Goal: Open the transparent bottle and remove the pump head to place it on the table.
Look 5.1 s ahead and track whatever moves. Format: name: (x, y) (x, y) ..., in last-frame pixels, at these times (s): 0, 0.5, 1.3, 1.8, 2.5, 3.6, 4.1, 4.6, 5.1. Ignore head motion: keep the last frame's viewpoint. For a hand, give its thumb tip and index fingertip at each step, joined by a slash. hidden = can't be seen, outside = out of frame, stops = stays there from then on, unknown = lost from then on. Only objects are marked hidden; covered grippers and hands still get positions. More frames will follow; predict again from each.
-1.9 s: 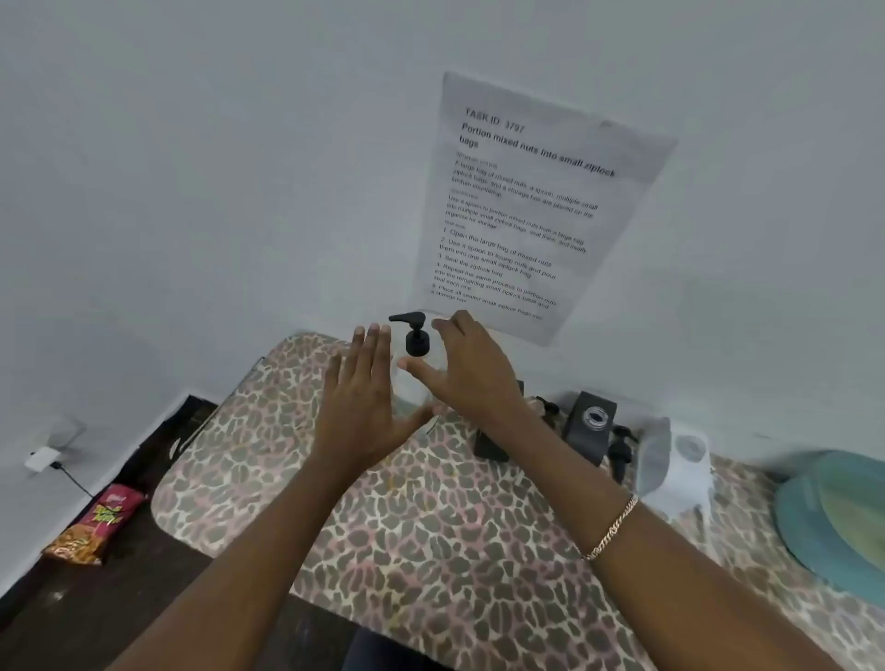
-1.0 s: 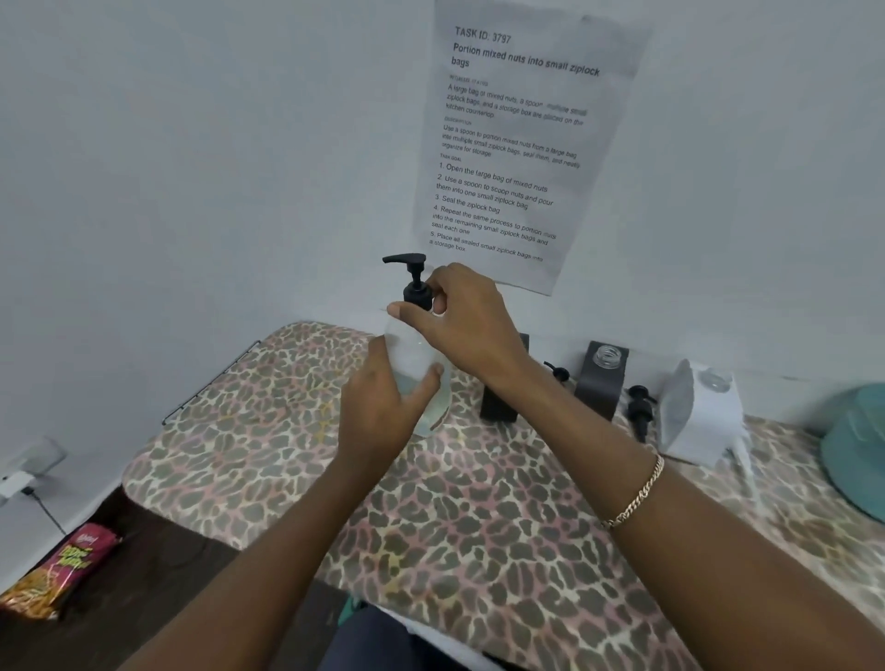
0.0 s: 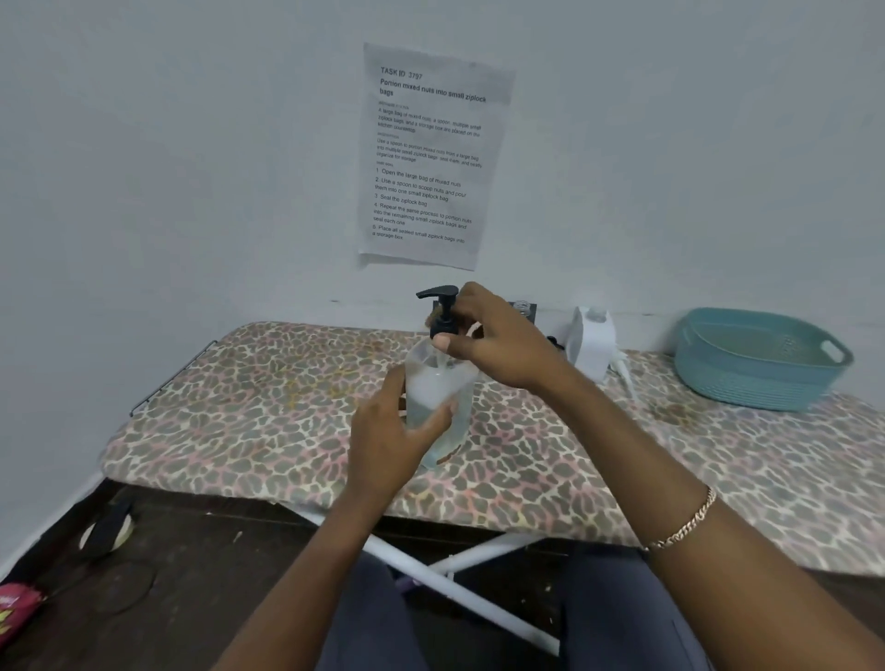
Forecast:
black pump head with long tube: (445, 322) (439, 324) (441, 318) (442, 318) (442, 316) (442, 319) (452, 236) (446, 108) (397, 127)
left hand: (452, 397)/(417, 363) (449, 406)/(416, 370) (451, 408)/(417, 368) (451, 408)/(420, 371) (452, 407)/(420, 370) (453, 408)/(422, 371) (458, 406)/(427, 371) (441, 356)/(383, 298) (386, 329)/(384, 311)
right hand: (435, 339)/(432, 332) (444, 338)/(428, 310) (428, 331)/(445, 312) (430, 329)/(447, 310) (448, 322)/(446, 293) (425, 330)/(440, 297) (437, 254)/(455, 216) (431, 139)/(455, 78) (385, 153)/(401, 104)

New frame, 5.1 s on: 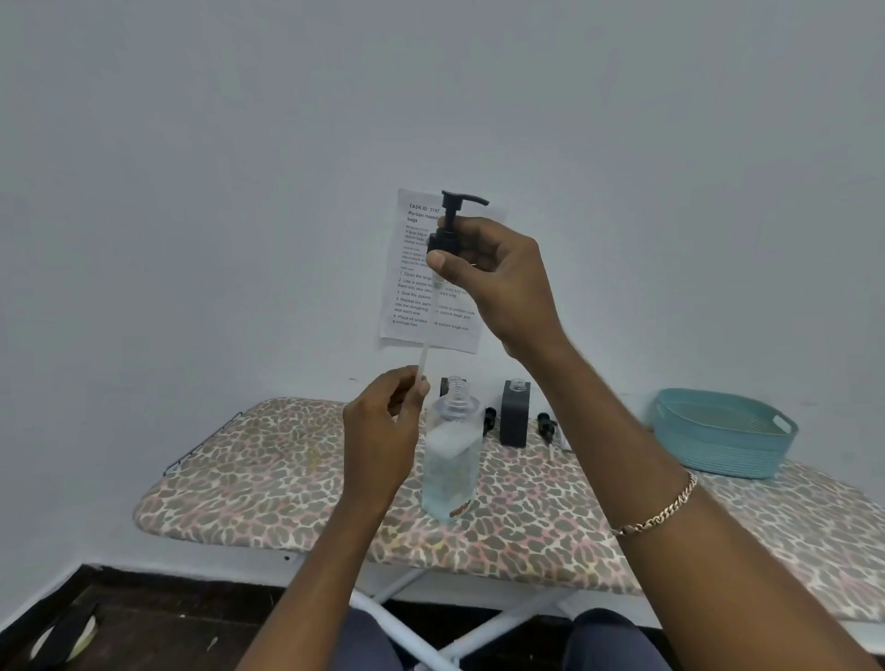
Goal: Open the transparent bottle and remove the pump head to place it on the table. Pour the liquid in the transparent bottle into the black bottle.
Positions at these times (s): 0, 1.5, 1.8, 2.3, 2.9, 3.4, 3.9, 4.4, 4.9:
transparent bottle: (451, 454) (451, 454) (451, 454) (451, 448) (419, 441) (399, 437) (400, 436) (409, 436) (461, 451)
black pump head with long tube: (444, 245) (339, 435) stops
black square bottle: (448, 399) (448, 399) (448, 399) (448, 399) (448, 399) (450, 406) (452, 399) (521, 447) (546, 475)
left hand: (422, 381)/(420, 369) (346, 490)/(333, 507) (348, 459)/(335, 472) (469, 453)/(425, 412) (429, 445)/(404, 419) (412, 442)/(384, 422) (413, 442)/(381, 421) (421, 453)/(390, 422) (465, 480)/(441, 430)
right hand: (437, 259)/(445, 232) (340, 436)/(348, 430) (344, 406)/(352, 398) (406, 329)/(414, 319) (456, 374)/(473, 386) (432, 404)/(463, 407) (448, 401)/(466, 404) (516, 453)/(532, 442) (536, 491)/(558, 463)

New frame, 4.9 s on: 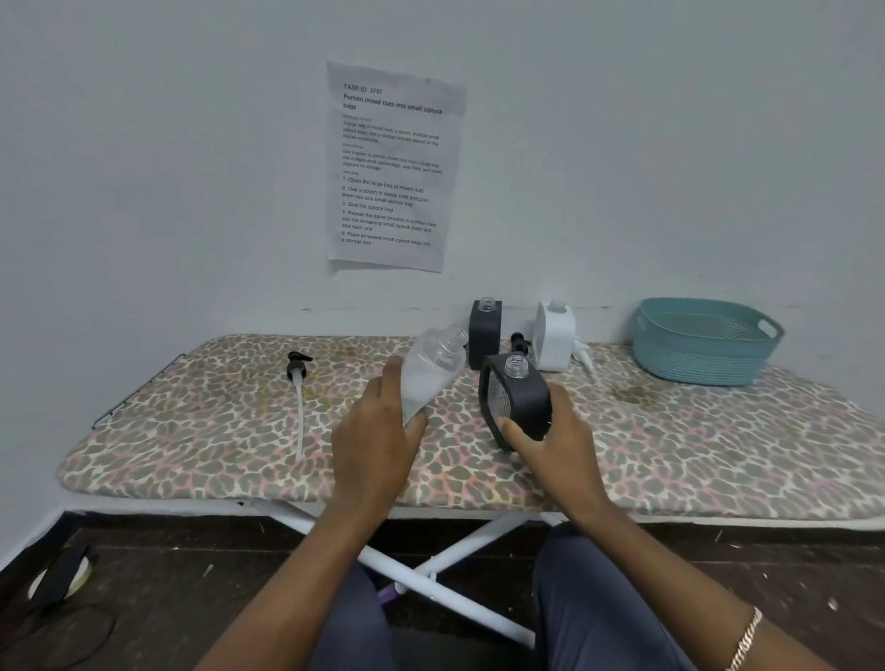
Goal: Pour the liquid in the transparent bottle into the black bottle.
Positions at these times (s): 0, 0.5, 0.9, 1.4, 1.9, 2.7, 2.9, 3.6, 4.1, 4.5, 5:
transparent bottle: (422, 380) (430, 386) (418, 387) (406, 385) (405, 380) (403, 374) stops
left hand: (425, 411)/(395, 360) (428, 431)/(405, 371) (419, 425)/(410, 365) (411, 422)/(412, 362) (408, 419)/(414, 359) (397, 408)/(418, 348) stops
right hand: (503, 419)/(528, 387) (505, 428)/(522, 391) (500, 431)/(519, 392) (499, 429)/(518, 394) (498, 431)/(515, 396) (501, 431)/(518, 398) (501, 431)/(518, 398) (501, 432)/(520, 399) (502, 432)/(521, 398) (502, 434)/(521, 392) (502, 446)/(523, 397)

